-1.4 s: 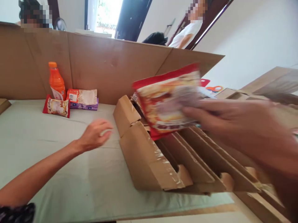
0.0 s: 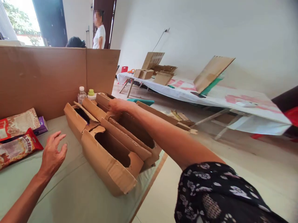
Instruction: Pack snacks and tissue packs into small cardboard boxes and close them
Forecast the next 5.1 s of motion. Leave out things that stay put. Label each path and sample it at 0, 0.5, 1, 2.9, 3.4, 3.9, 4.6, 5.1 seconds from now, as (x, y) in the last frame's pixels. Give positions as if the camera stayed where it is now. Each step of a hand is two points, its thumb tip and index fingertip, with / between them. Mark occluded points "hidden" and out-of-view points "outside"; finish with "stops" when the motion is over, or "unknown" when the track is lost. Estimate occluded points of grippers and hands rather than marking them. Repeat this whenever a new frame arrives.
red and white snack packet: hidden hidden (95, 100) (5, 140) stops
clear rice cracker bag with red label: hidden hidden hidden hidden hidden (81, 93) outside outside
left hand: (64, 142)/(66, 136) (64, 162)/(60, 158) (63, 160)/(60, 156) (61, 161)/(59, 159) (61, 160)/(59, 158) (59, 164)/(56, 159) (37, 183)/(35, 182) (30, 187)/(34, 178)

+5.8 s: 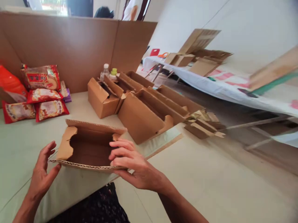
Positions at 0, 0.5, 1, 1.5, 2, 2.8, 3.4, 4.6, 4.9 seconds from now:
red and white snack packet: (44, 95) (44, 95) (44, 95) (44, 102) (62, 107) (82, 127) (26, 113) hidden hidden
small cardboard box: (89, 147) (91, 154) (40, 139) (48, 141) (44, 139) (19, 139) (27, 139) (34, 138) (35, 141)
left hand: (59, 161)/(53, 144) (61, 182)/(53, 159) (24, 160)/(14, 153) (27, 163)/(23, 158) (25, 160)/(21, 154) outside outside/(4, 160) (6, 146)/(3, 135) (10, 147)/(7, 132)
right hand: (116, 167)/(112, 166) (108, 159)/(103, 149) (59, 128)/(56, 129) (57, 109)/(55, 106) (73, 110)/(74, 112) (82, 123)/(88, 125) (21, 118)/(25, 112) (49, 126)/(46, 113) (48, 137)/(46, 127)

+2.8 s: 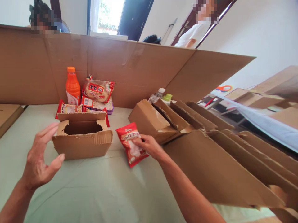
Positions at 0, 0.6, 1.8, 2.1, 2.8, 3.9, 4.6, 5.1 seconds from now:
red and white snack packet: (132, 144) (93, 115) hidden hidden hidden hidden hidden hidden
small cardboard box: (83, 138) (84, 138) (87, 140) (87, 143) (31, 163) hidden hidden hidden
small cardboard box with purple tissue pack: (151, 121) (151, 121) (151, 121) (151, 121) (151, 121) (151, 121) (149, 119) (150, 130)
left hand: (63, 152)/(59, 128) (61, 149)/(62, 152) (66, 139)/(65, 126) (66, 139)/(67, 124) (22, 186)/(13, 169) (42, 151)/(39, 135) outside/(126, 200) (105, 195)/(110, 178)
right hand: (133, 140)/(134, 143) (93, 119)/(94, 112) (105, 133)/(104, 118) (102, 144)/(98, 131) (65, 150)/(66, 132) (56, 148)/(52, 143) (157, 121)/(161, 114) (161, 133)/(156, 129)

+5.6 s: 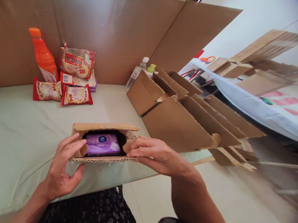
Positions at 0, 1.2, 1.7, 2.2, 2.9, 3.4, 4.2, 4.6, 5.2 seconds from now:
small cardboard box with purple tissue pack: (103, 144) (89, 148) (89, 149) (87, 146) (89, 144) (72, 144) outside hidden hidden
left hand: (80, 161)/(85, 146) (57, 168)/(63, 167) (59, 169)/(64, 168) (60, 168)/(64, 166) (67, 159)/(69, 139) (44, 175)/(40, 153) outside unknown
right hand: (133, 157)/(127, 159) (122, 157)/(102, 137) (129, 149)/(105, 133) (98, 149)/(92, 145) (111, 160)/(106, 139) (91, 146)/(83, 131) (47, 153)/(43, 147) (64, 155)/(61, 151) (148, 84)/(147, 83)

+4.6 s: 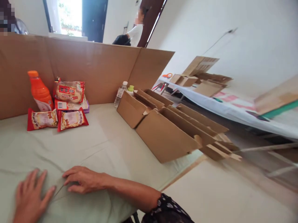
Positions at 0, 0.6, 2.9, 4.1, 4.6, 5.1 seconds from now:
red-edged yellow snack packet: (73, 120) (73, 120) (93, 110) (72, 173) (72, 173) hidden
small cardboard box: (134, 109) (131, 108) (77, 167) (76, 168) (80, 170) (77, 173)
right hand: (68, 191)/(64, 186) (135, 103)/(133, 103) (98, 114)/(100, 116) (94, 149)/(87, 141) (103, 161)/(92, 150) (96, 164)/(85, 152)

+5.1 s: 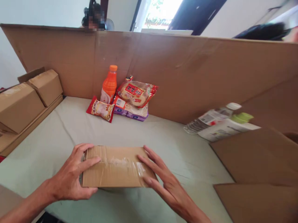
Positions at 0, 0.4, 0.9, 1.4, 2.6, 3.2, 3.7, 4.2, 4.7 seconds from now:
red-edged yellow snack packet: (101, 109) (101, 109) (101, 109) (101, 109) (101, 109) (100, 111) (173, 83) (95, 149) (100, 148)
small cardboard box: (119, 167) (60, 118) (65, 94) hidden (60, 96) stops
small cardboard box: (258, 204) (258, 204) (258, 204) (258, 204) (129, 171) (110, 162) (111, 152) (119, 153) (108, 149)
left hand: (89, 181)/(99, 158) (57, 123)/(50, 118) (66, 99)/(59, 96) unknown
right hand: (144, 176)/(137, 155) (95, 152)/(92, 145) (93, 159)/(90, 153) (206, 165)/(210, 150) (151, 189)/(148, 187) (105, 111)/(105, 107) (151, 118)/(166, 125) (110, 152)/(113, 159) (130, 140)/(122, 138)

